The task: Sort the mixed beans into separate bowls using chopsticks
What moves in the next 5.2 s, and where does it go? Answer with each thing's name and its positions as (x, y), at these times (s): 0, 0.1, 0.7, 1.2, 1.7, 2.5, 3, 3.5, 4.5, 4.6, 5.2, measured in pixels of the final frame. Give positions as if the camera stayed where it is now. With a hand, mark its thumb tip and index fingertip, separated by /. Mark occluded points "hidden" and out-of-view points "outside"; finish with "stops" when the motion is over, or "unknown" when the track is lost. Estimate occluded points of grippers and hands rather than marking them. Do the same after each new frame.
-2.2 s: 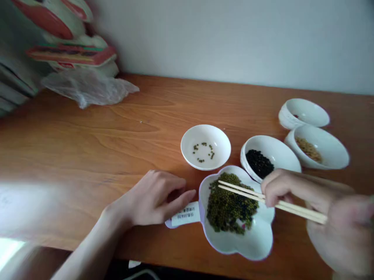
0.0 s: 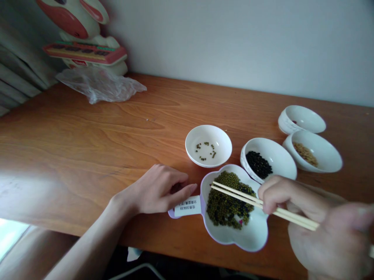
pair of wooden chopsticks: (280, 212) (293, 212) (310, 209) (282, 213) (278, 213) (309, 203) (300, 210) (280, 212) (282, 216) (282, 216) (285, 215)
right hand: (364, 213)/(273, 221) outside/(289, 221) outside/(300, 213) (309, 203)/(261, 217) (300, 198)/(259, 215) unknown

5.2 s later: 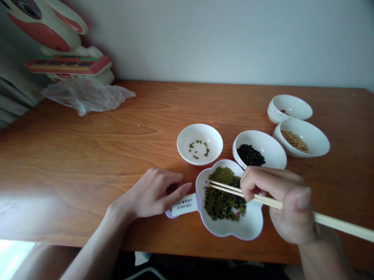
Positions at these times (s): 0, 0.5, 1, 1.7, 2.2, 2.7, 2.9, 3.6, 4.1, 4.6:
pair of wooden chopsticks: (271, 201) (272, 201) (274, 202) (275, 200) (270, 202) (269, 202) (270, 202) (274, 203) (271, 202) (282, 204)
right hand: (299, 199)/(256, 208) (302, 198)/(258, 207) (306, 199)/(260, 210) (310, 195)/(260, 206) (299, 201)/(258, 208) (293, 199)/(258, 210) (295, 199)/(256, 210) (312, 206)/(259, 208) (291, 195)/(255, 209) (319, 203)/(263, 211)

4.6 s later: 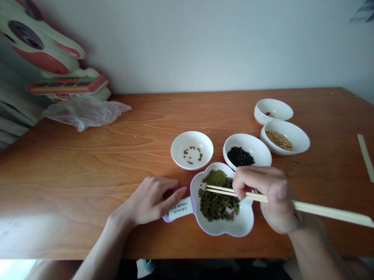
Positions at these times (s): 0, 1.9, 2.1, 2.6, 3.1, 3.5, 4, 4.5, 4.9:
pair of wooden chopsticks: (259, 198) (268, 153) (264, 151) (266, 155) (249, 171) (242, 179) (253, 191) (251, 195) (249, 197)
right hand: (278, 192)/(248, 206) (262, 149)/(258, 157) (263, 152)/(259, 147) (276, 147)/(257, 152) (236, 177)/(229, 184) (225, 182)/(223, 194) (238, 181)/(234, 199) (245, 185)/(240, 202) (242, 187)/(239, 203)

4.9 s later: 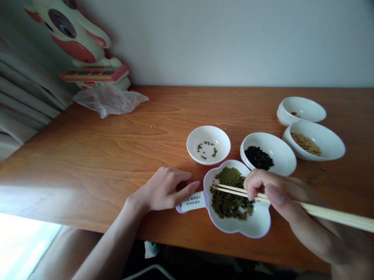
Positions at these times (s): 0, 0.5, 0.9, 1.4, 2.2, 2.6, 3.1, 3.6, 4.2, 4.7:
pair of wooden chopsticks: (270, 199) (267, 201) (268, 202) (269, 201) (296, 183) (290, 202) (279, 208) (279, 209) (304, 201) (298, 182)
right hand: (263, 188)/(257, 204) (252, 192)/(252, 207) (252, 191)/(254, 208) (255, 190)/(257, 207) (300, 172)/(275, 186) (275, 186)/(270, 204) (258, 194)/(265, 214) (257, 192)/(263, 213) (304, 184)/(283, 203) (302, 170)/(277, 183)

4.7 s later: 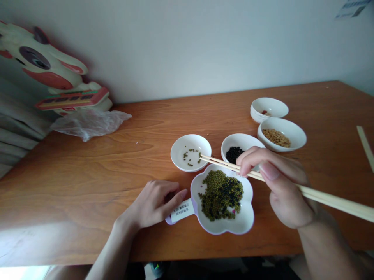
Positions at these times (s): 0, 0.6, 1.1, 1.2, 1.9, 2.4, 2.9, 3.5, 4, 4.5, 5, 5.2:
pair of wooden chopsticks: (258, 176) (263, 198) (254, 201) (253, 200) (261, 193) (255, 199) (252, 201) (250, 201) stops
right hand: (258, 165)/(245, 179) (245, 184)/(249, 204) (235, 188)/(244, 206) (234, 188)/(243, 205) (249, 180)/(249, 199) (234, 187)/(243, 205) (231, 190)/(239, 206) (229, 190)/(237, 207) stops

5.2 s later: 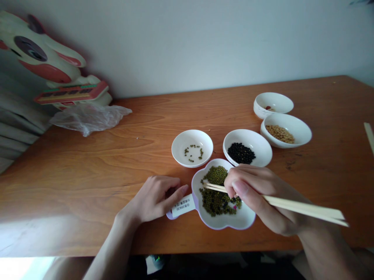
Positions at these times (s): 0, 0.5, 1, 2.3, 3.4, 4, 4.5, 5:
pair of wooden chopsticks: (252, 196) (250, 195) (249, 196) (250, 199) hidden (265, 209) (265, 204) (261, 207)
left hand: (186, 189)/(175, 200) (186, 189)/(175, 200) (187, 189)/(175, 201) (188, 188)/(176, 199) (179, 201)/(178, 202) (177, 198)/(179, 200) (177, 199)/(182, 201) (176, 202)/(183, 203)
right hand: (232, 184)/(238, 201) (232, 183)/(237, 201) (230, 185)/(235, 202) (234, 191)/(245, 207) unknown

